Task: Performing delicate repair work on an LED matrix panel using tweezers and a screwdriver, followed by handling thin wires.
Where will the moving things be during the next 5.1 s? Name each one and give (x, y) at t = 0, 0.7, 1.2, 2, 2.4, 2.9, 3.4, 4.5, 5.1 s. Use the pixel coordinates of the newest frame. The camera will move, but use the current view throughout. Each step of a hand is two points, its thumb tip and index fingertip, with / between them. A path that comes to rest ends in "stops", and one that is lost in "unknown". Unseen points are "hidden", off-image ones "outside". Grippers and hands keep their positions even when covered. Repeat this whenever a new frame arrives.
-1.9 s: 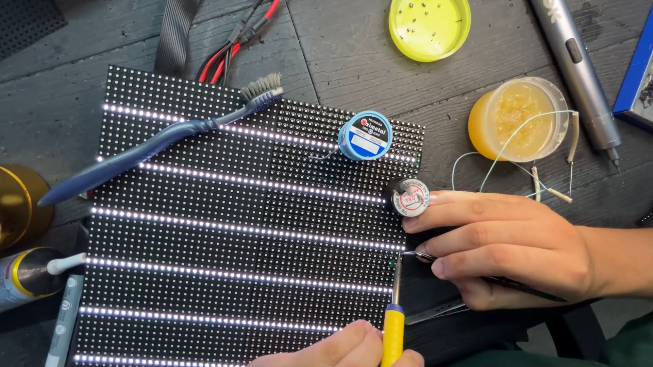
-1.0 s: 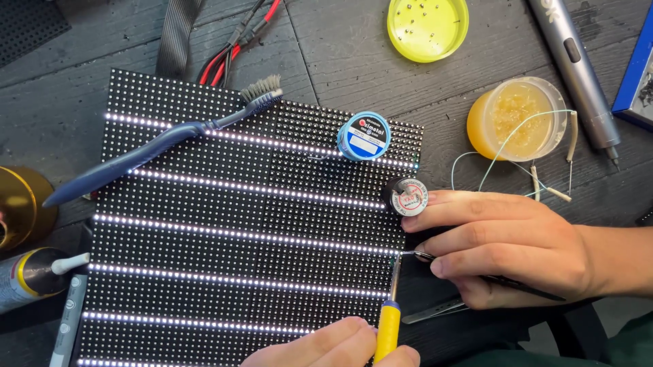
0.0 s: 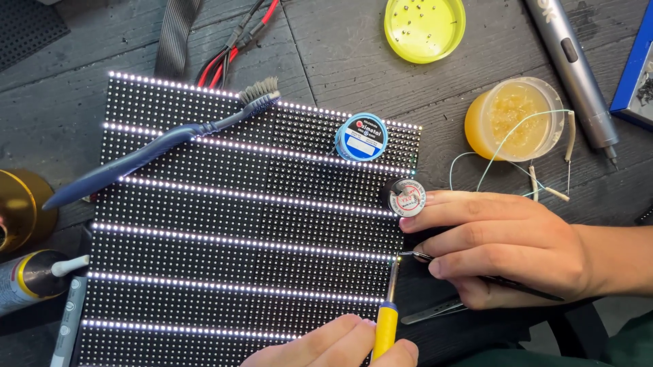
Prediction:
left hand: (376, 345)/(397, 345) (385, 336)/(403, 344) (377, 334)/(402, 343) (370, 335)/(395, 352) (374, 338)/(395, 352) (373, 334)/(396, 353) (370, 334)/(395, 353) (373, 334)/(403, 344) (368, 340)/(396, 359)

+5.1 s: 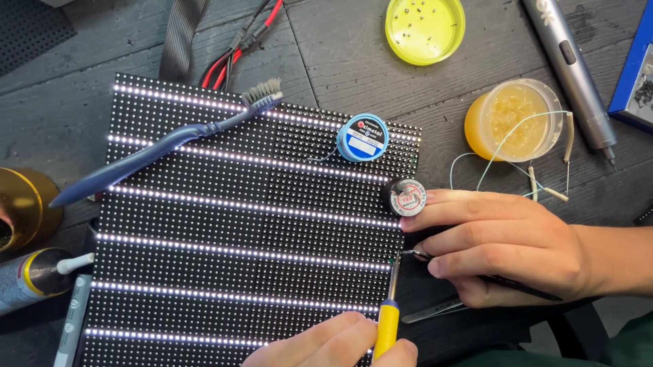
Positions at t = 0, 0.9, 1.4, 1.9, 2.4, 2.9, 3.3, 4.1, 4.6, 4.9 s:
left hand: (370, 336)/(398, 354) (380, 333)/(397, 357) (382, 335)/(397, 353) (386, 332)/(402, 351) (381, 335)/(394, 353) (378, 331)/(392, 358) (371, 332)/(392, 361) (380, 335)/(395, 355) (373, 332)/(392, 359) (370, 333)/(392, 360)

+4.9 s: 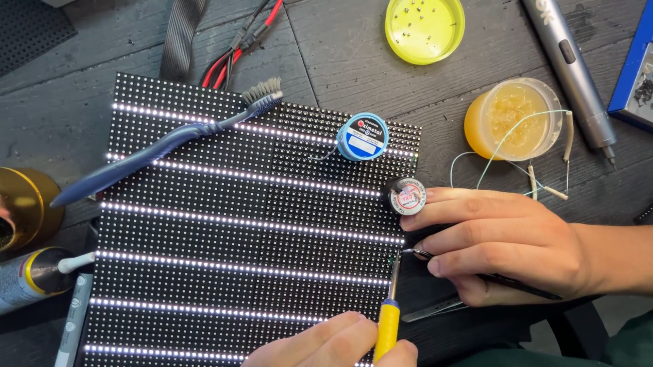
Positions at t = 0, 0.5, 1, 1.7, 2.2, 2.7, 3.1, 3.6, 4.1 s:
left hand: (372, 330)/(393, 357) (374, 336)/(402, 347) (374, 346)/(401, 350) (375, 344)/(401, 352) (374, 347)/(402, 348) (377, 342)/(402, 350) (374, 337)/(398, 350) (377, 343)/(401, 352) (369, 338)/(398, 352)

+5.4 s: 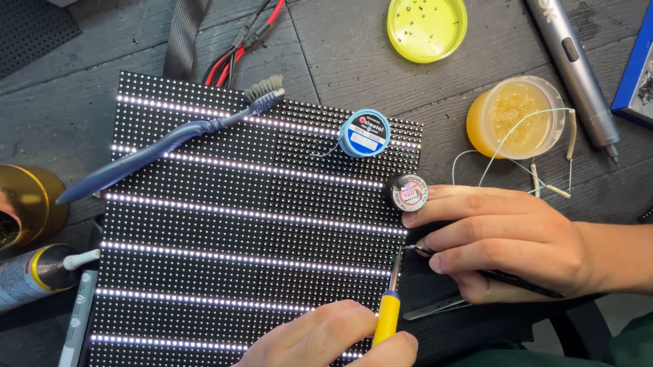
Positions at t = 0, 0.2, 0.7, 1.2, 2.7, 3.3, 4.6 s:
left hand: (369, 338)/(401, 351) (379, 340)/(405, 348) (372, 335)/(401, 351) (386, 344)/(414, 339) (389, 336)/(412, 336) (395, 332)/(415, 334) (378, 334)/(406, 352)

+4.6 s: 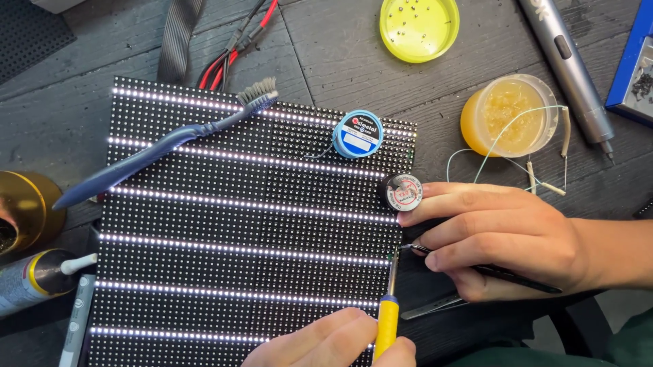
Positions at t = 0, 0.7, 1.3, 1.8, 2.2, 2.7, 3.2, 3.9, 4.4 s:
left hand: (371, 334)/(399, 351) (368, 331)/(398, 351) (373, 336)/(401, 348) (371, 335)/(397, 353) (387, 342)/(405, 348) (362, 331)/(399, 353) (364, 343)/(400, 352) (360, 336)/(394, 358) (357, 338)/(397, 362)

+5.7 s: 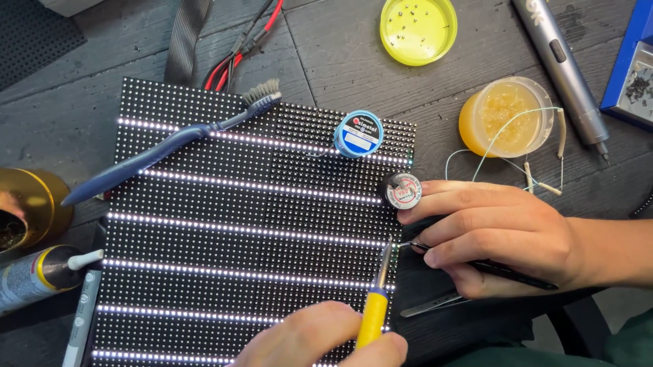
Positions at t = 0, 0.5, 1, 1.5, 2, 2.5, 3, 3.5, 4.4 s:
yellow-handled soldering iron: (373, 309) (349, 274) (343, 270) (343, 278) (345, 284) (374, 315) (375, 308) stops
black curved tweezers: (481, 264) (505, 251) (500, 265) (478, 266) (491, 268) (479, 269) (475, 267) stops
left hand: (386, 350)/(402, 339) (347, 351)/(370, 308) (338, 350)/(366, 305) (353, 335)/(374, 317) (347, 343)/(372, 319) outside/(395, 350) (373, 341)/(392, 343) (384, 340)/(394, 349) (369, 338)/(396, 342)
right hand: (438, 261)/(435, 263) (483, 250)/(467, 246) (476, 265)/(456, 251) (452, 266)/(430, 253) (468, 273)/(442, 254) (448, 269)/(431, 263) (438, 263)/(421, 260) stops

